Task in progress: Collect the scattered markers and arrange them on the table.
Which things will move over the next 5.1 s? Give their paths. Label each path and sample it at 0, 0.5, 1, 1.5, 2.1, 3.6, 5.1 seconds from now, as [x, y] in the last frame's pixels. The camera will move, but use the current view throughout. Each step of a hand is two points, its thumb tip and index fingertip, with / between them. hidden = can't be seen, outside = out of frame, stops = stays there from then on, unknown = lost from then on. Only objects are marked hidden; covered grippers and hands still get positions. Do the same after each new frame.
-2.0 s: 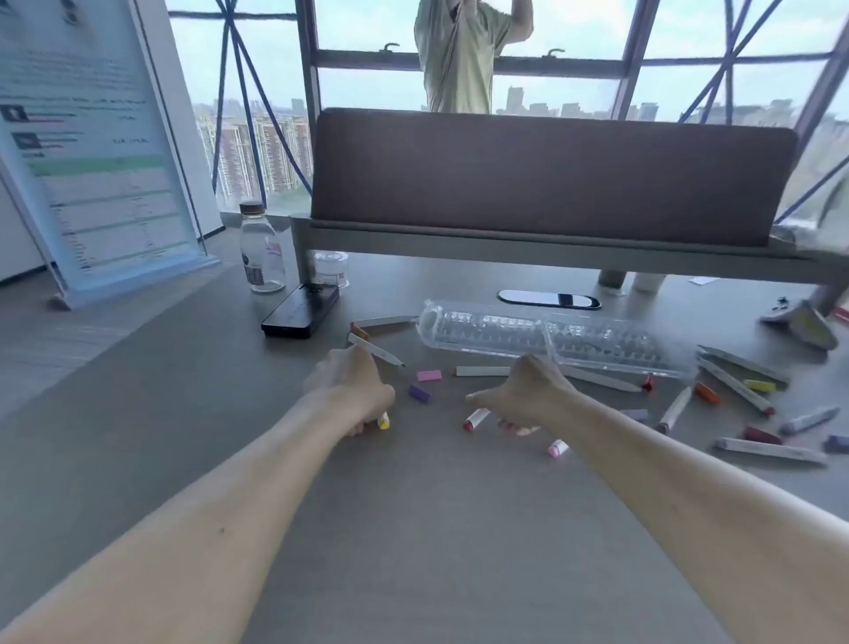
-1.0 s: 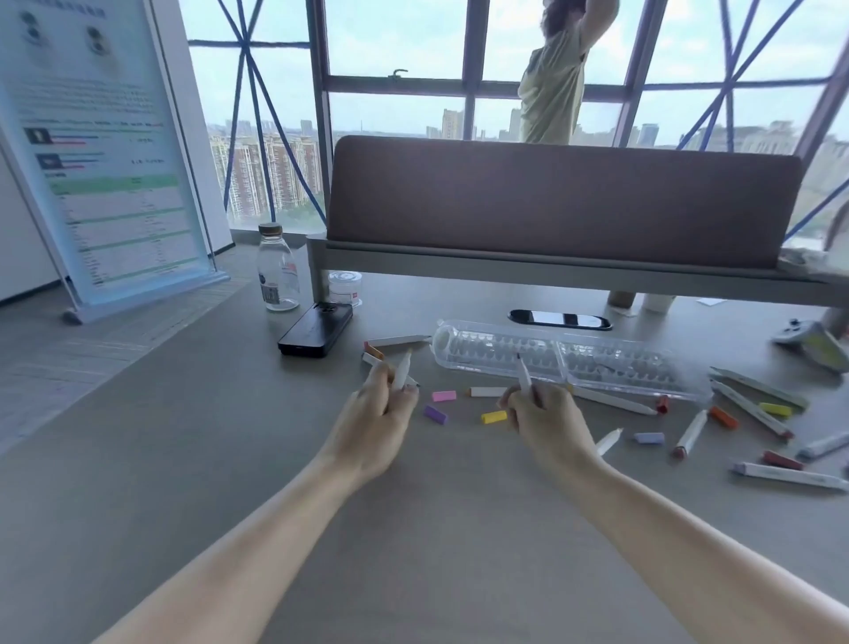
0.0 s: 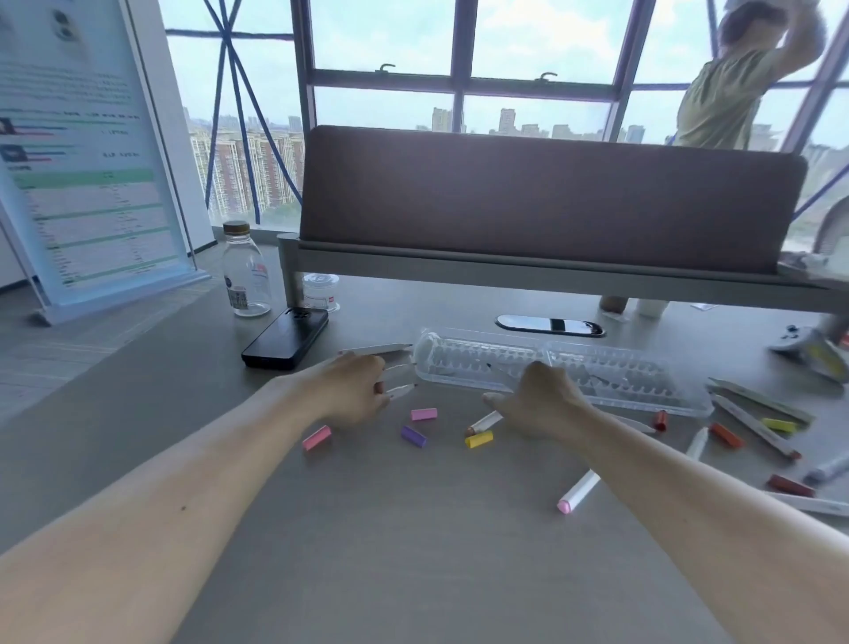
white marker with yellow end: [391, 370] [393, 359] [426, 412] [433, 400] [394, 334] hidden hidden
white marker with red end: [505, 376] [496, 376] [518, 397] [559, 442] [582, 438] hidden hidden
white marker with purple end: [395, 392] [403, 362] hidden hidden hidden hidden hidden
white marker with brown end: [488, 421] [491, 433] [532, 395] hidden hidden hidden hidden
white marker with pink end: [581, 490] [581, 490] [581, 490] [581, 490] [575, 484] hidden outside
white marker with lavender end: [812, 505] [812, 505] [812, 505] [812, 505] [812, 505] [764, 500] hidden
left hand: [389, 393]/[372, 396] [406, 373]/[397, 397] [440, 420]/[444, 434] [458, 403]/[439, 421] [379, 349]/[373, 341] [685, 437]/[663, 449] [784, 453]/[745, 474]
right hand: [488, 395]/[523, 404] [491, 405]/[508, 410] [525, 422]/[518, 458] [529, 437]/[542, 492] [558, 461]/[594, 490] [788, 477]/[805, 497] outside

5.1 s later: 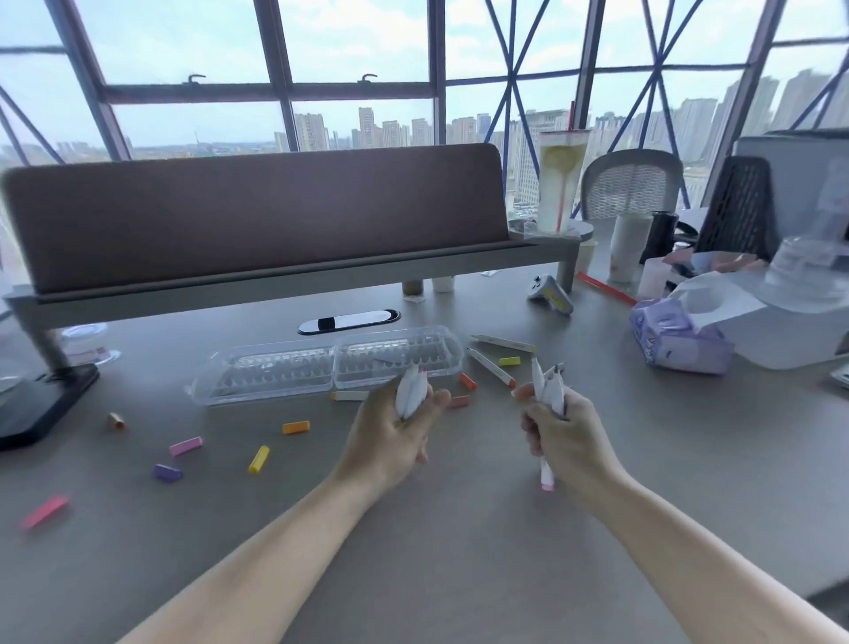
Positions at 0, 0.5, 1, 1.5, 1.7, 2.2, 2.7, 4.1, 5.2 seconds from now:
white marker with pink end: [547, 465] hidden hidden hidden hidden hidden hidden [238, 637] [113, 632]
white marker with orange end: [353, 394] [388, 393] [424, 376] hidden hidden hidden hidden hidden hidden
white marker with periwinkle end: [536, 382] [536, 382] [530, 381] hidden hidden hidden hidden hidden [196, 576]
white marker with red-orange end: [492, 368] [492, 368] [492, 368] [492, 368] [492, 368] [492, 368] [479, 383] hidden outside
white marker with lemon end: [504, 343] [504, 343] [504, 343] [504, 343] [504, 343] [504, 343] [508, 345] hidden [170, 592]
left hand: [444, 392]/[425, 416] [376, 387]/[375, 373] [418, 383]/[393, 382] [482, 393]/[471, 407] [493, 409]/[477, 422] [486, 342]/[469, 344] [495, 362]/[485, 361] [148, 542]/[109, 595] [3, 629]/outside
right hand: [531, 404]/[518, 407] [528, 358]/[551, 374] [540, 364]/[543, 374] [523, 385]/[526, 393] [519, 399]/[528, 403] [521, 330]/[537, 333] [511, 347]/[530, 342] [177, 560]/[211, 586] [167, 558]/[186, 582]

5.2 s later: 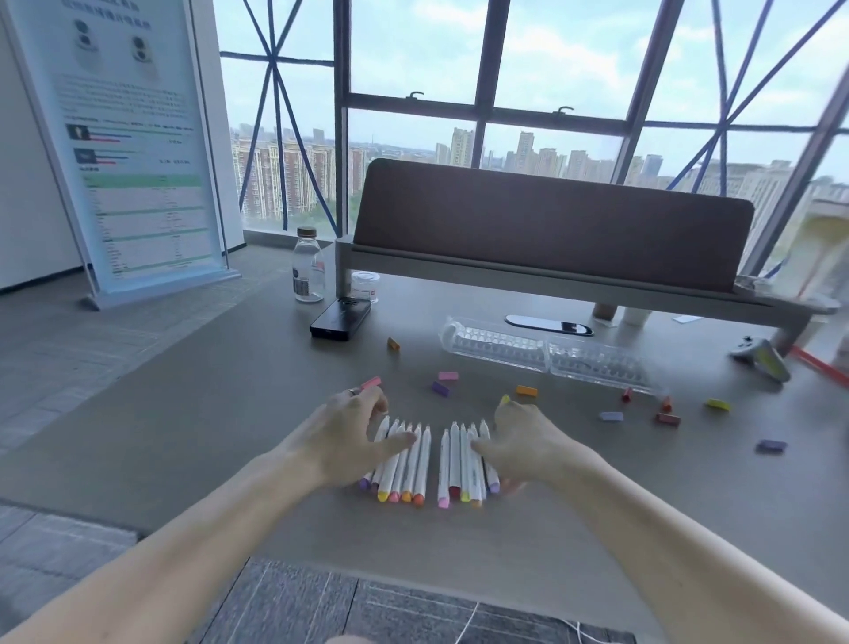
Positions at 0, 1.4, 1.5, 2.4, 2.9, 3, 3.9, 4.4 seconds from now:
white marker with periwinkle end: [488, 458] hidden hidden hidden [488, 478] stops
coral pink cap: [371, 384] [371, 384] [371, 384] [371, 384] [371, 384] [372, 380] [378, 346] hidden
purple cap: [440, 389] [440, 389] [440, 389] [440, 389] [440, 389] [440, 389] [464, 363] hidden
left hand: [415, 433]/[385, 414] [440, 503]/[442, 441] [440, 503]/[441, 442] [443, 504]/[446, 439] [433, 443]/[439, 401] [411, 388]/[415, 359] [384, 341]/[399, 327] [395, 339]/[402, 339]
right hand: [484, 436]/[502, 454] [449, 500]/[448, 459] [448, 506]/[448, 460] [457, 506]/[452, 468] [457, 454]/[460, 431] [451, 422]/[457, 414] [459, 349]/[454, 345] [440, 364]/[449, 368]

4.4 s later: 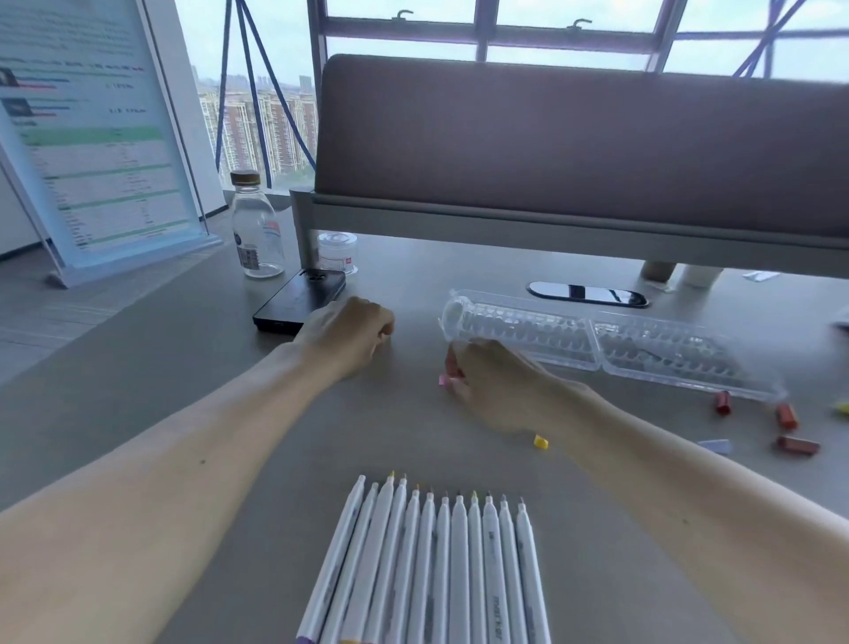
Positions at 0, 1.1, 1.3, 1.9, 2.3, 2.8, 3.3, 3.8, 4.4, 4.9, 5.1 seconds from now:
pink cap: [446, 380] hidden hidden outside hidden hidden hidden hidden hidden hidden hidden
yellow cap: [540, 441] hidden hidden hidden hidden [762, 413] hidden hidden hidden hidden hidden
orange cap: hidden [578, 391] [618, 374] hidden hidden hidden hidden hidden hidden hidden hidden
periwinkle cap: [715, 446] [715, 446] [715, 446] [715, 446] [721, 422] [728, 390] hidden hidden hidden hidden hidden
red-orange cap: [787, 416] [787, 416] [787, 416] [787, 416] [787, 416] [787, 416] [794, 419] [832, 403] outside outside outside
lemon yellow cap: [842, 408] [842, 408] [842, 408] [842, 408] [842, 408] [842, 408] [842, 408] [842, 408] [842, 408] outside outside
left hand: [376, 330]/[387, 329] [551, 411]/[516, 403] [540, 372]/[559, 404] [691, 397]/[725, 415] [751, 439]/[713, 426] [729, 383]/[770, 391] [752, 390]/[717, 395] [777, 386]/[791, 405] outside outside/[842, 396] outside
right hand: [442, 372]/[457, 375] [564, 399]/[580, 402] [614, 370]/[626, 386] [845, 434]/outside [793, 446]/[814, 432] outside [813, 399]/[844, 430] [842, 396]/outside outside outside outside

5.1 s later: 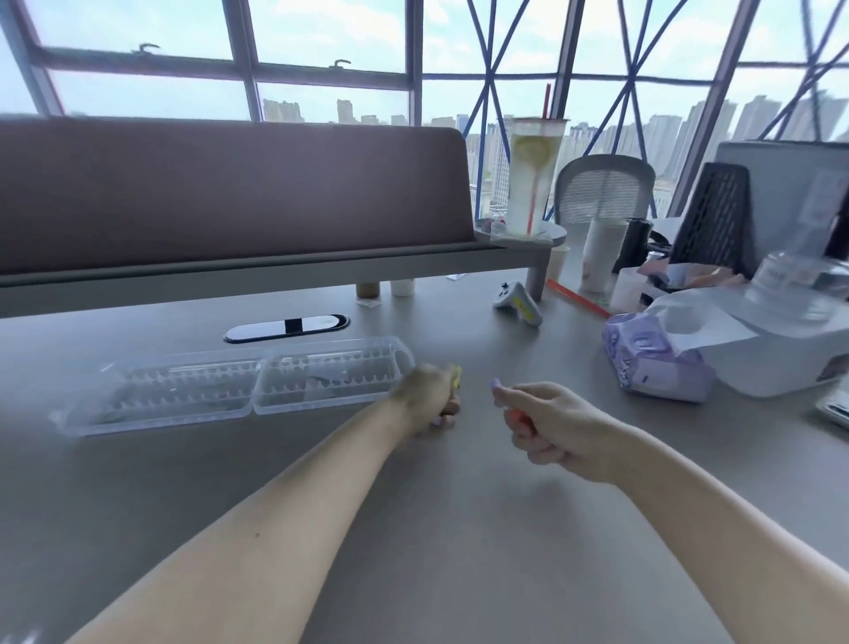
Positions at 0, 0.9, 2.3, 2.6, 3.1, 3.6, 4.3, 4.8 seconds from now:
red-orange cap: [520, 421] hidden hidden outside outside outside outside hidden
lemon yellow cap: [455, 380] outside outside outside outside outside outside outside
lavender cap: [497, 388] hidden outside outside outside outside outside hidden
left hand: [454, 372]/[454, 388] outside outside outside outside outside outside outside
right hand: [491, 384]/[503, 410] [8, 510]/[41, 542] [3, 557]/outside [16, 556]/outside outside outside outside outside

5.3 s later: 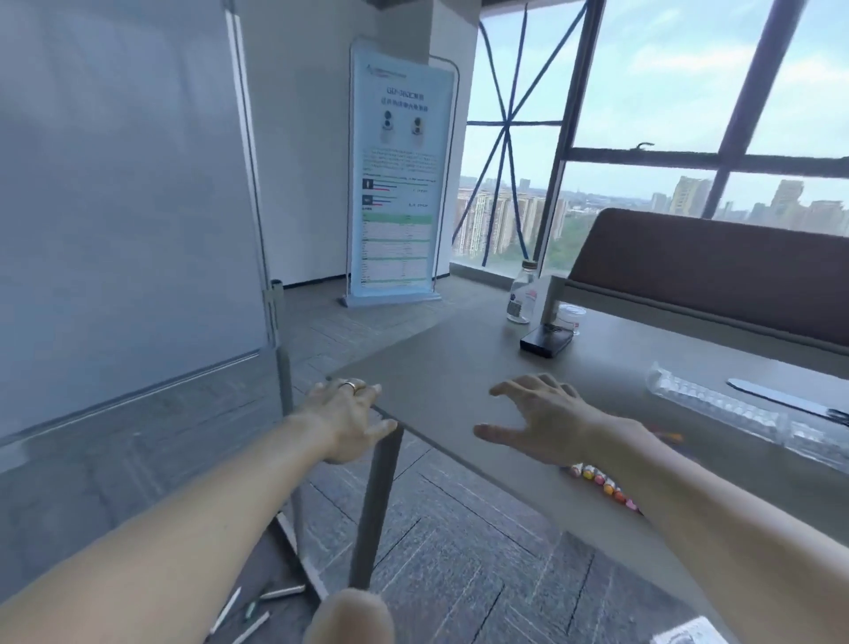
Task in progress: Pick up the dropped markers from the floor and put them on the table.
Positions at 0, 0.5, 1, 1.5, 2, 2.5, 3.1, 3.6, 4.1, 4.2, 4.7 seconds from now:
left hand: [395, 418]/[375, 379] [186, 469]/[150, 433] [2, 581]/outside outside outside outside outside outside outside outside outside
right hand: [473, 427]/[488, 390] [248, 469]/[276, 410] [54, 595]/[98, 504] outside outside outside outside outside outside outside outside

